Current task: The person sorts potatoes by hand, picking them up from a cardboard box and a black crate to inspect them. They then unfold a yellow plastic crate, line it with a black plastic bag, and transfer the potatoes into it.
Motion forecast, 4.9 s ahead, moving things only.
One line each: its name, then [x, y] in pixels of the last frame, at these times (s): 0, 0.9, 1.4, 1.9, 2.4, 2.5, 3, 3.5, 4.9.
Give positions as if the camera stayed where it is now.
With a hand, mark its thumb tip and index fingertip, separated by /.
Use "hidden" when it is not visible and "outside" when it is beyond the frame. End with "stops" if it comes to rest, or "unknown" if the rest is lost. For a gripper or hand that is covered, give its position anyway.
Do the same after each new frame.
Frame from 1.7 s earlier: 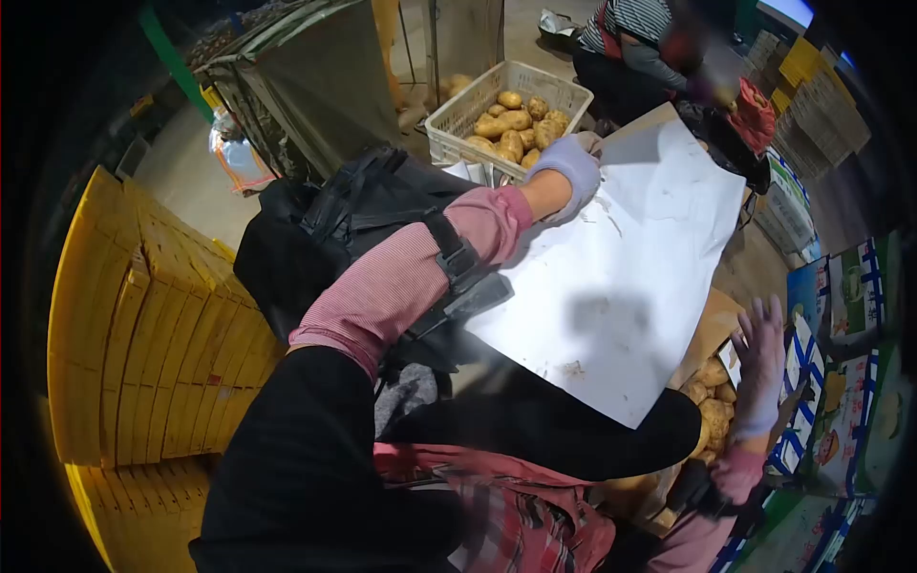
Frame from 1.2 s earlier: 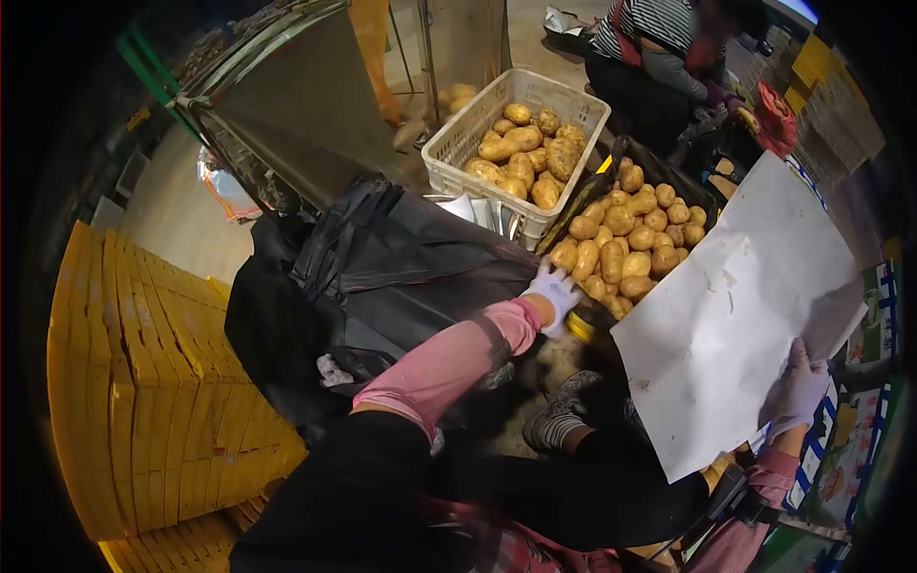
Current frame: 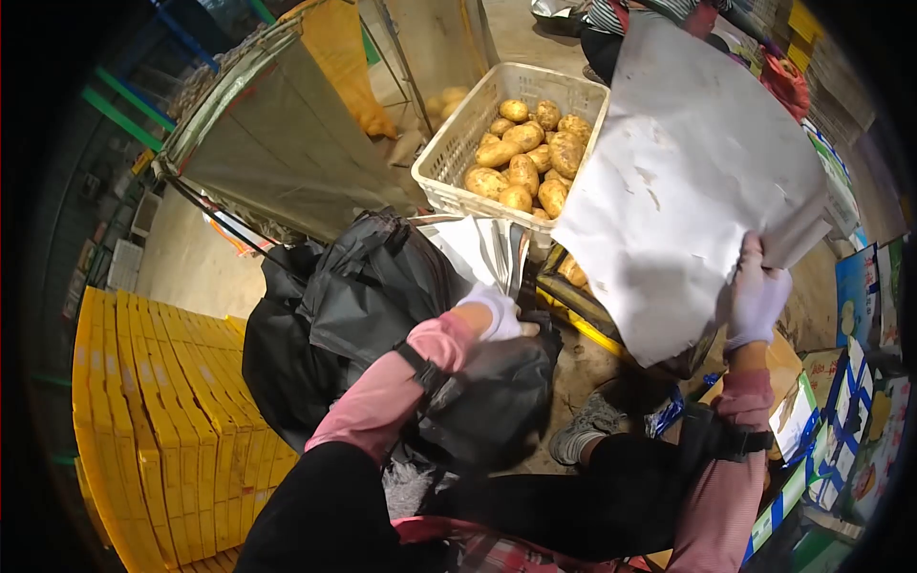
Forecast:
white paper sheet: [688, 193] [479, 210] [503, 303] [529, 332] [550, 357] [550, 357] hidden hidden hidden
black fabric bag: [387, 337] [387, 355] [356, 350] [422, 328] [437, 332] [427, 324] [435, 311] stops
plastic-lined cardboard box: [767, 430] [767, 430] [767, 430] [767, 430] [728, 458] [721, 455] [708, 473] [707, 464] [702, 448]
left hand: [534, 332]/[506, 317] [368, 351]/[360, 319] [297, 280]/[297, 253] [483, 248]/[467, 239] [468, 220]/[471, 229] [469, 217]/[468, 216] [773, 493]/[784, 461] [816, 431]/[825, 421] [805, 383]/[807, 379]
right hand: [746, 231]/[739, 241] [580, 206]/[572, 168] [529, 234]/[527, 233] [518, 282]/[520, 293] [791, 424]/[782, 420] [739, 487]/[735, 489] [739, 567]/[761, 565] [771, 552]/[773, 564] [718, 524]/[716, 520]

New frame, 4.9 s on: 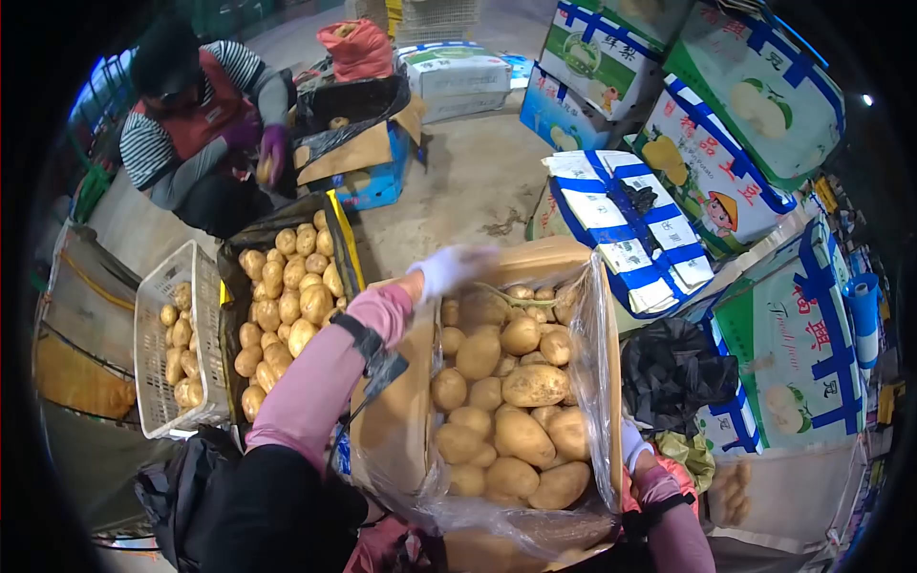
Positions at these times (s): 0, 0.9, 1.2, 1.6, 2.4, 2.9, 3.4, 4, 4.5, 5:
thin plant stem: [519, 298] outside hidden hidden hidden hidden hidden hidden hidden hidden
large smooth oval potato: [523, 434] [523, 434] [523, 434] [523, 434] [532, 426] [537, 455] [512, 507] [503, 528] [520, 544] [421, 527]
left hand: [486, 273]/[494, 262] [757, 568]/[800, 523] outside/[737, 539] [544, 544]/[535, 508] outside/[478, 571] outside/[435, 523] [491, 548]/[475, 485] [473, 497]/[483, 484] [489, 560]/[517, 526] [422, 572]/[434, 475]
right hand: [597, 430]/[596, 425] [793, 566]/[798, 555] unknown

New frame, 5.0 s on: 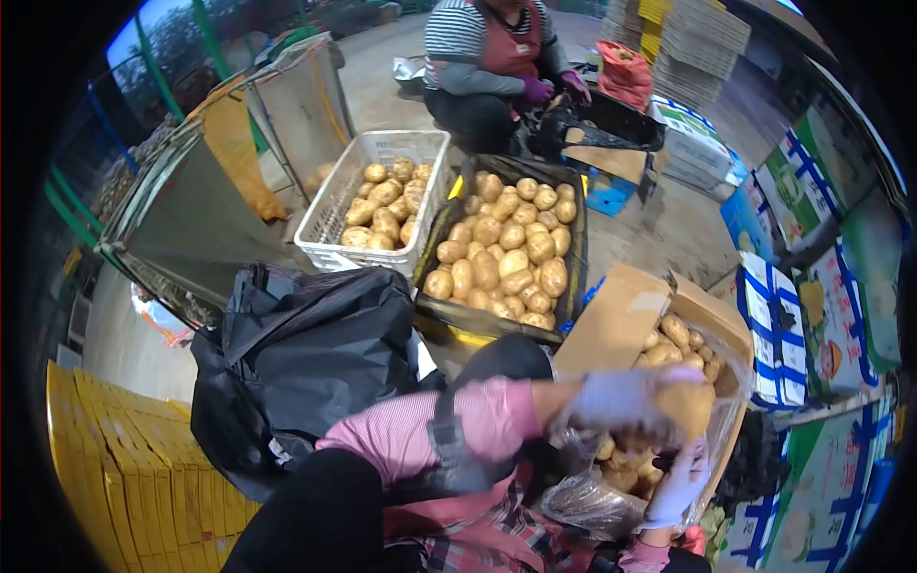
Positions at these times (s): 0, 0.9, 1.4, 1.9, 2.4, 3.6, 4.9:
large smooth oval potato: [682, 407] [523, 230] [491, 202] stops
large oval potato: [663, 358] [663, 358] [663, 358] [658, 357] [695, 428] [709, 441] [506, 244]

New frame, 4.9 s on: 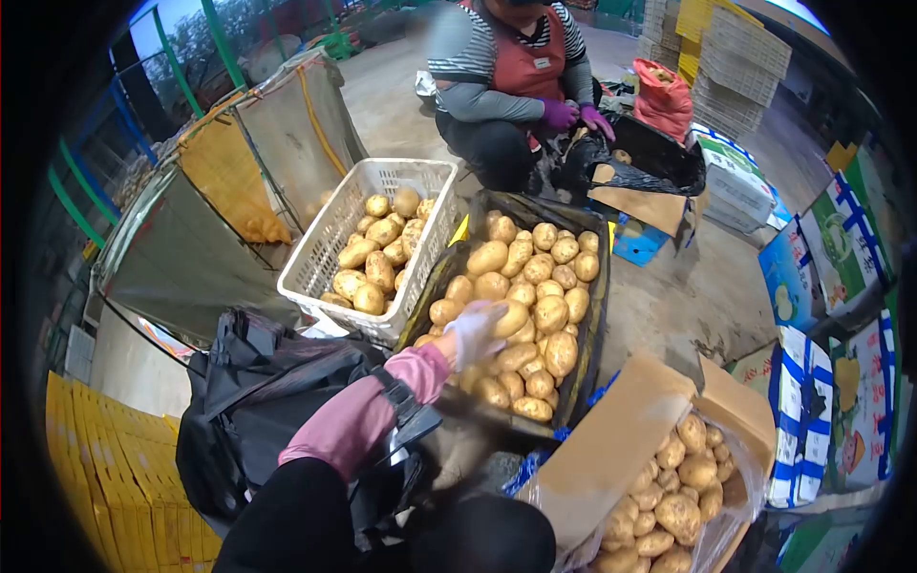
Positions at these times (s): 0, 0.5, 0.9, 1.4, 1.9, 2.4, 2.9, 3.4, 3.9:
large oval potato: [504, 318] [504, 256] [503, 223] hidden hidden hidden hidden hidden hidden
large brownish oval potato: hidden hidden hidden [722, 491] [711, 556] outside outside outside [621, 508]

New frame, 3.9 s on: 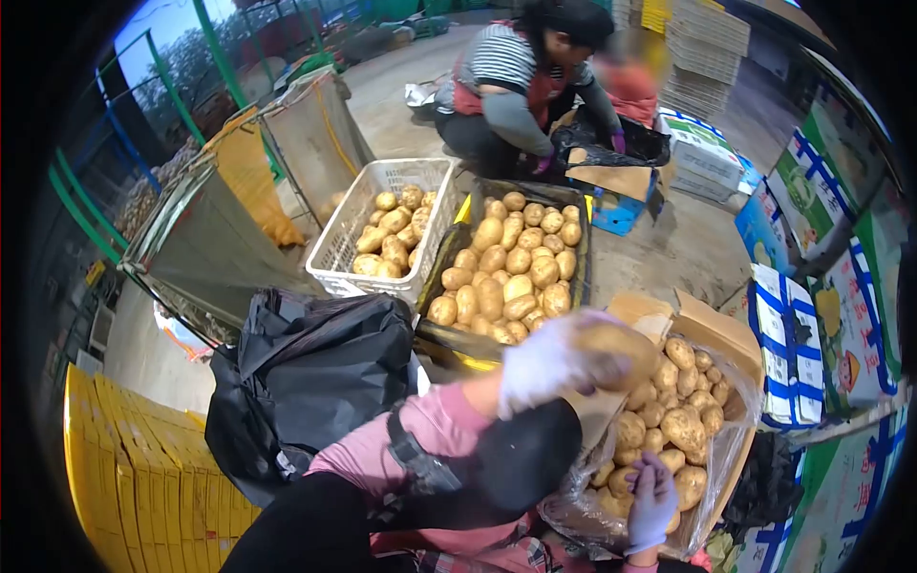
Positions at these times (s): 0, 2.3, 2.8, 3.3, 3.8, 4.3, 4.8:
large brownish oval potato: [613, 355] hidden [371, 208] stops
plump tan potato: hidden hidden hidden hidden [706, 387] [676, 340] [574, 286]

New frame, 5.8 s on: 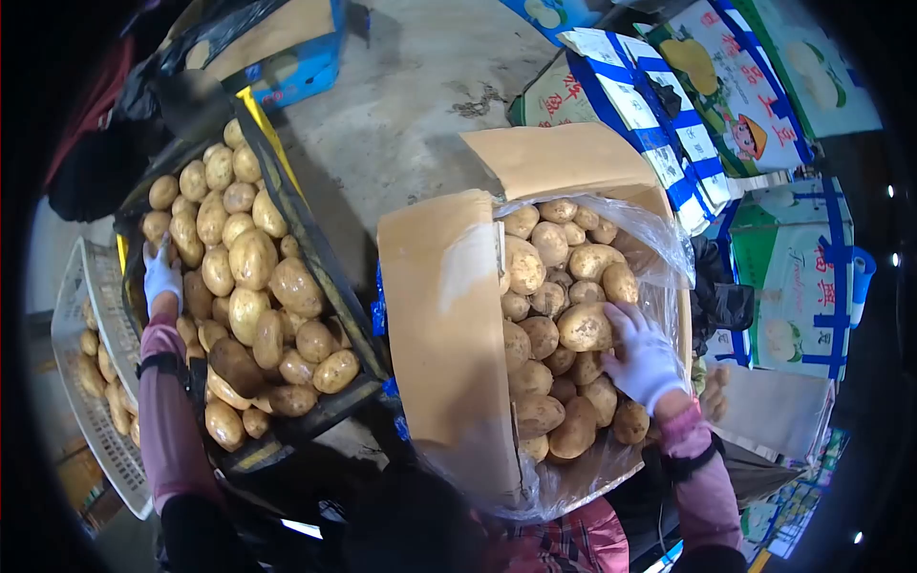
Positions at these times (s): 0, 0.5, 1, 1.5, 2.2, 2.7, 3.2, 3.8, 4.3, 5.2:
long dirt-speckled potato: [586, 327] [667, 429] [655, 479] [658, 451] [677, 502] outside [184, 333] [193, 319] [203, 326] [203, 326]
rounded tan potato: hidden hidden hidden [636, 371] [636, 371] [636, 371] [636, 371] [636, 371] [636, 371] [643, 397]
left hand: [173, 263]/[166, 233] [400, 512]/[382, 427] [654, 513]/[684, 488] [689, 491]/[683, 442] [708, 537]/[699, 485] unknown
right hand: [607, 353]/[609, 310] [718, 447]/[654, 409] [712, 480]/[679, 474] [704, 440]/[690, 415] [718, 503]/[734, 465] [632, 465]/[624, 453] [549, 501]/[546, 493] [547, 496]/[543, 483] [558, 496]/[561, 488] [637, 433]/[636, 382]

